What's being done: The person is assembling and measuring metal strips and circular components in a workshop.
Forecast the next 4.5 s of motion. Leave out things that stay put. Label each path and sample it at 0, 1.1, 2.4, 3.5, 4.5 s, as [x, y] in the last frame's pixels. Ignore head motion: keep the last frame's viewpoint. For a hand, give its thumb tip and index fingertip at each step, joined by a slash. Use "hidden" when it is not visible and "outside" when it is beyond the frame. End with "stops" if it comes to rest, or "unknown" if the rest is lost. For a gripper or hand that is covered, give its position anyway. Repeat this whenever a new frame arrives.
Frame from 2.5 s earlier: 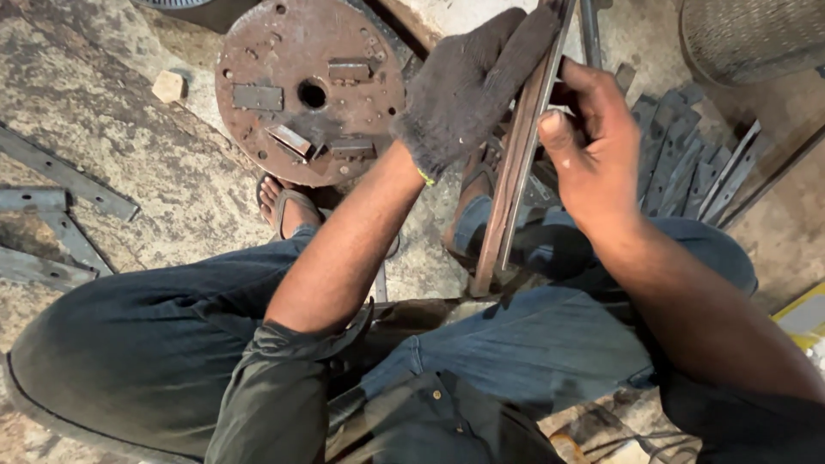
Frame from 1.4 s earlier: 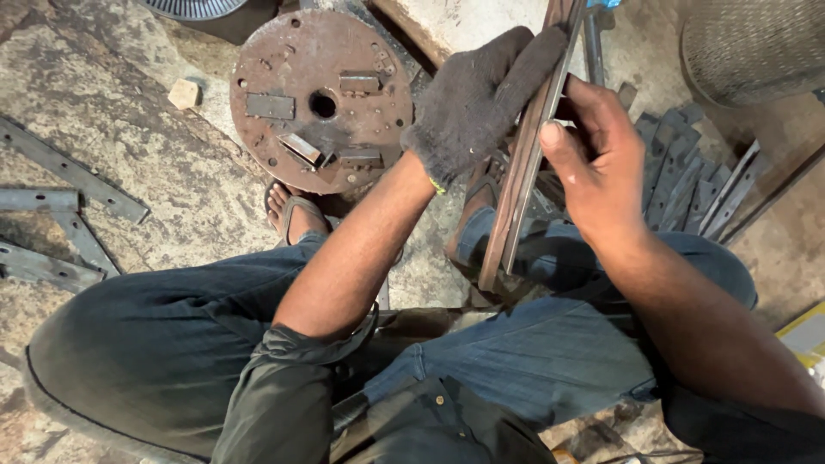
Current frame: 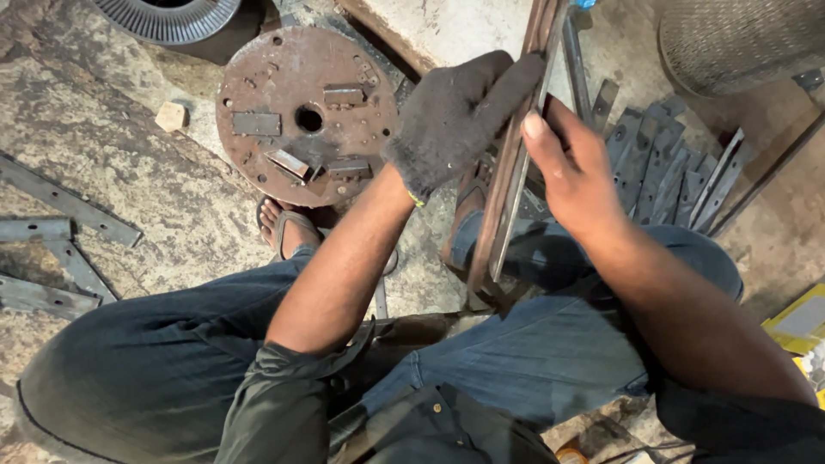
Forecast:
long rusty metal bar: [514, 133] [515, 138] [295, 115] stops
grey flat metal strip with holes: [528, 139] [531, 143] [461, 87] [478, 73] [476, 76]
left hand: [511, 97]/[537, 56] [525, 64]/[518, 103] [366, 71]/[331, 52] [457, 98]/[435, 111] [457, 103]/[444, 124]
right hand: [532, 120]/[523, 112] [541, 128]/[518, 129] [478, 92]/[453, 72] [567, 72]/[566, 87] [573, 40]/[566, 70]

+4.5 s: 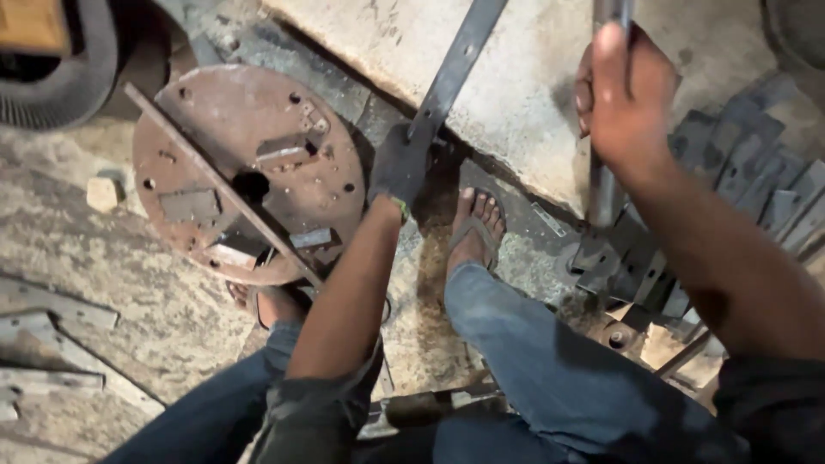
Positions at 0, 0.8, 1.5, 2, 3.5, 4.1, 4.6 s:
grey flat metal strip with holes: [456, 67] [471, 72] [464, 58] [467, 62] [461, 75] [475, 81] [474, 132]
blue-headed hammer: [611, 58] [582, 75] [614, 64] [599, 66] [611, 62] [613, 66] [554, 111]
left hand: [431, 121]/[422, 138] [435, 134]/[425, 141] [439, 103]/[423, 130] [432, 123]/[417, 128] [422, 148]/[422, 158] [438, 167]/[438, 179] [474, 249]/[466, 236]
right hand: [600, 35]/[589, 77] [559, 62]/[559, 95] [607, 71]/[591, 97] [589, 56]/[586, 90] [579, 36]/[578, 74] [580, 54]/[605, 68] [466, 129]/[508, 85]

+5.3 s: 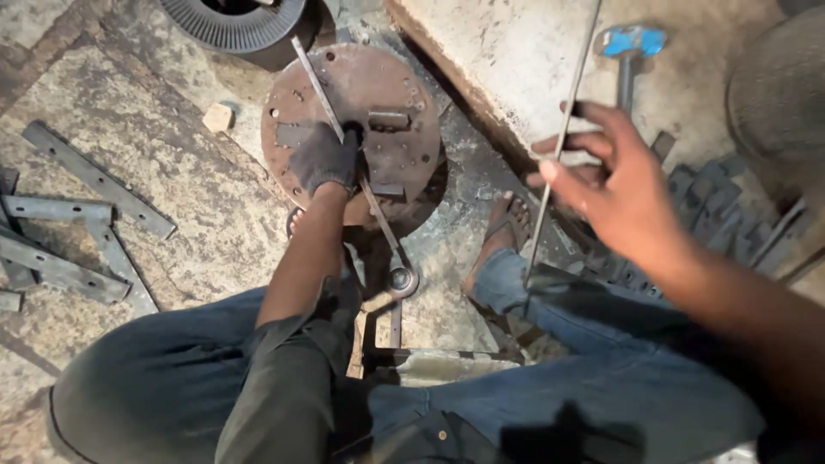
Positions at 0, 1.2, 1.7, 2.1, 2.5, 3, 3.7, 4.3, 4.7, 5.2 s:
long rusty metal bar: [351, 152] [555, 160] [552, 172] [548, 184] [551, 185] [553, 182] [553, 186] [455, 146] [344, 136] [384, 94]
grey flat metal strip with holes: [562, 137] [576, 166] [569, 179] [565, 187] [567, 188] [570, 180] [568, 181] [565, 178] [549, 152] [544, 130]
left hand: [355, 129]/[323, 135] [580, 116]/[583, 73] [573, 128]/[571, 79] [575, 129]/[574, 75] [575, 128]/[571, 75] [576, 124]/[570, 72] [572, 128]/[569, 77] [466, 101]/[458, 100] [348, 126]/[331, 137] [420, 128]/[401, 105]
right hand: [548, 168]/[572, 111] [570, 183]/[566, 148] [566, 192]/[565, 148] [569, 193]/[561, 152] [569, 193]/[561, 153] [567, 189]/[564, 151] [565, 191]/[562, 151] [561, 181]/[564, 148] [542, 144]/[555, 123] [531, 123]/[554, 114]

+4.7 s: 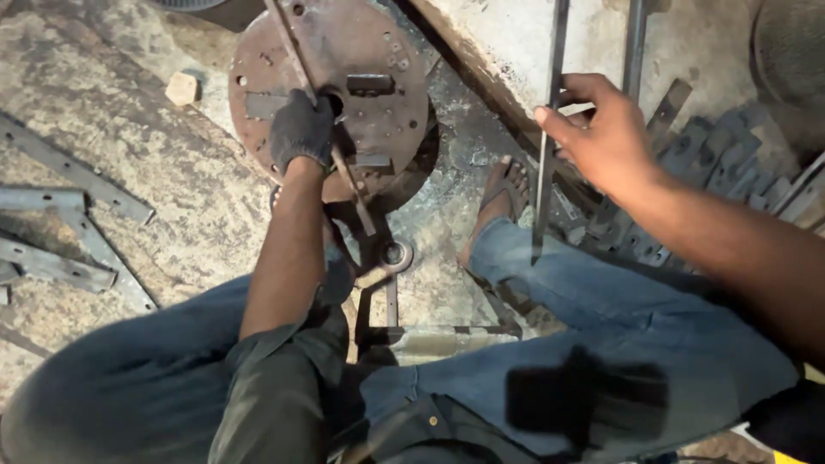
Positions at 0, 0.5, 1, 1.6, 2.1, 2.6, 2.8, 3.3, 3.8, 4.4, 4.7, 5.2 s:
long rusty metal bar: [317, 110] [352, 66] stops
grey flat metal strip with holes: [549, 122] [546, 90] [528, 69] [526, 63] [531, 61] [525, 81] [526, 95] [526, 103] [532, 68] [525, 62] [525, 90] [519, 84]
blue-headed hammer: [634, 54] [634, 54] [644, 78] [666, 39] [650, 40] [637, 42] [596, 75] [613, 69] [633, 40] [623, 50] [597, 63] [632, 38]
left hand: [325, 95]/[307, 108] [405, 94]/[382, 68] [517, 102]/[502, 129] [518, 90]/[501, 120] [514, 100]/[497, 132] [500, 134]/[481, 164] [497, 143]/[479, 172] [493, 152]/[477, 181] [509, 110]/[484, 140] [518, 83]/[498, 121] [507, 119]/[485, 143] [496, 139]/[479, 164]
right hand: [540, 114]/[557, 87] [531, 82]/[558, 70] [619, 94]/[658, 68] [639, 66]/[624, 90] [615, 83]/[611, 106] [599, 85]/[607, 103] [586, 107]/[596, 122] [587, 109]/[599, 131] [600, 81]/[599, 111] [587, 96]/[597, 118] [576, 102]/[586, 132] [604, 73]/[602, 106]

